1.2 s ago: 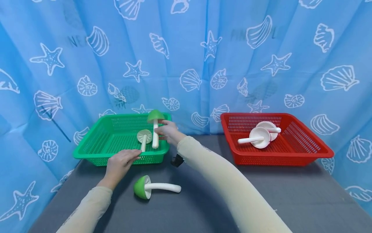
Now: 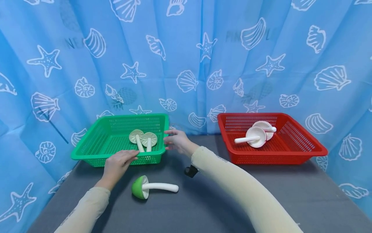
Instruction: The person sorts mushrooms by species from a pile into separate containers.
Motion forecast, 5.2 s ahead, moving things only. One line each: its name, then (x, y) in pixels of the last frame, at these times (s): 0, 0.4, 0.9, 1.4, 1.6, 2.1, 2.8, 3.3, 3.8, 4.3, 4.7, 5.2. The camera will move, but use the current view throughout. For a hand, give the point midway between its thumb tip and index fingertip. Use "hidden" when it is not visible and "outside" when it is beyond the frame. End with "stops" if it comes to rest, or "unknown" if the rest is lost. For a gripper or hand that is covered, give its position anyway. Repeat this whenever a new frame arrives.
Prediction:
green-capped toy mushroom with long curved white stem: (152, 186) (152, 186) (152, 186) (152, 186) (152, 186) (153, 187) (161, 178) (165, 155) (165, 141) (161, 132) (157, 127) (154, 125)
right hand: (167, 135) (168, 144) (164, 163) (160, 173) (158, 179) (158, 185) (167, 177) (173, 156) (173, 142) (167, 132) (163, 127) (158, 123)

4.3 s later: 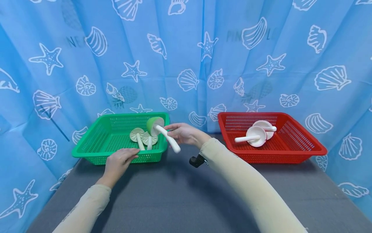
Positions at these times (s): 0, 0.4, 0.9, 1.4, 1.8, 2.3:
green-capped toy mushroom with long curved white stem: (162, 131) (158, 126) (154, 124) (153, 126) (153, 129) hidden
right hand: (168, 131) (164, 126) (159, 122) (157, 124) (158, 127) unknown

